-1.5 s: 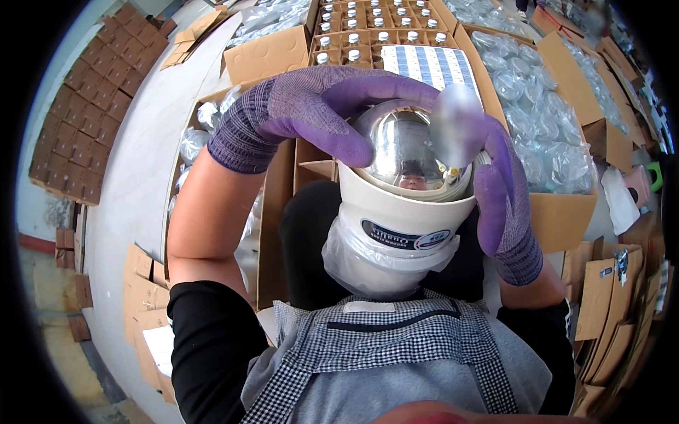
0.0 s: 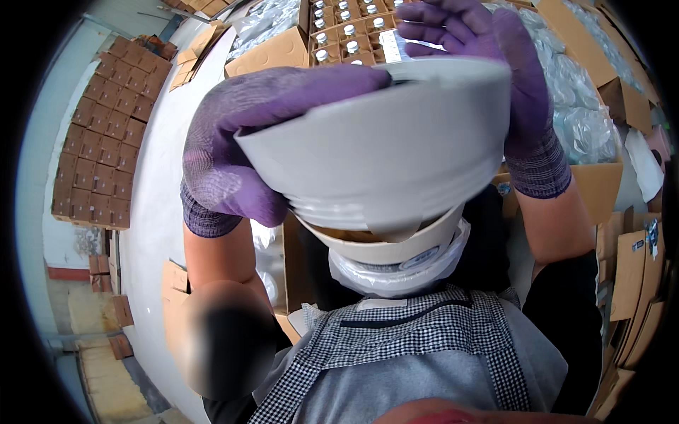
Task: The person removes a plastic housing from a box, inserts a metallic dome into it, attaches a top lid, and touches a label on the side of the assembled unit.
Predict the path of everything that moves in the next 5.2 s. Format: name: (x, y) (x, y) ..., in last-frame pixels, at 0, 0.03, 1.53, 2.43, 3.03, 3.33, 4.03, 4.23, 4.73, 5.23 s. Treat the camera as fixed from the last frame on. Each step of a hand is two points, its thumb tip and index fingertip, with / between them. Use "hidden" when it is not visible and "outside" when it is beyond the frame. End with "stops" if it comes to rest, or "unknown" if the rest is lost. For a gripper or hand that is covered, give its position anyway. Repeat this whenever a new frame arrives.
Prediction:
cream vacuum flask housing with labels and plastic wrap: (390, 252) (393, 257) (418, 231) (367, 243) (393, 218) (388, 218) (382, 217) (386, 218) (364, 232) (382, 228)
gray round threaded plastic lid: (377, 143) (382, 141) (420, 126) (343, 154) (390, 122) (370, 128) (367, 120) (381, 127) (348, 150) (377, 139)
left hand: (266, 210)/(318, 76) (285, 241)/(340, 95) (425, 177)/(384, 115) (288, 130)/(329, 111) (326, 125)/(359, 90) (276, 125)/(334, 114) (292, 110)/(336, 118) (334, 127)/(365, 112) (271, 114)/(331, 133) (307, 137)/(354, 124)
right hand: (475, 6)/(420, 3) outside (396, 83)/(363, 92) (418, 114)/(346, 115) (436, 37)/(383, 66) (433, 76)/(385, 104) (409, 70)/(371, 68) (423, 90)/(381, 99) (433, 133)/(381, 116) (428, 110)/(399, 115)

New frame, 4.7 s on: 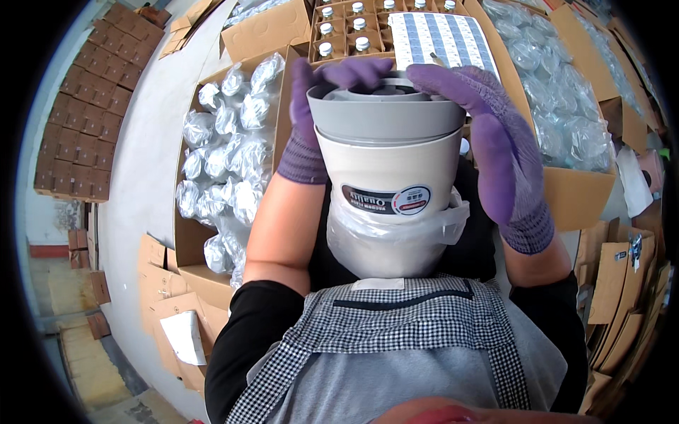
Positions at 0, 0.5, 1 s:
cream vacuum flask housing with labels and plastic wrap: (390, 201) (407, 200) (422, 213)
gray round threaded plastic lid: (386, 109) (417, 104) (467, 98)
left hand: (297, 60)/(364, 89) (350, 83)/(392, 85) (486, 122)/(451, 99)
right hand: (493, 107)/(427, 81) (474, 87)/(437, 86) (461, 66)/(422, 72)

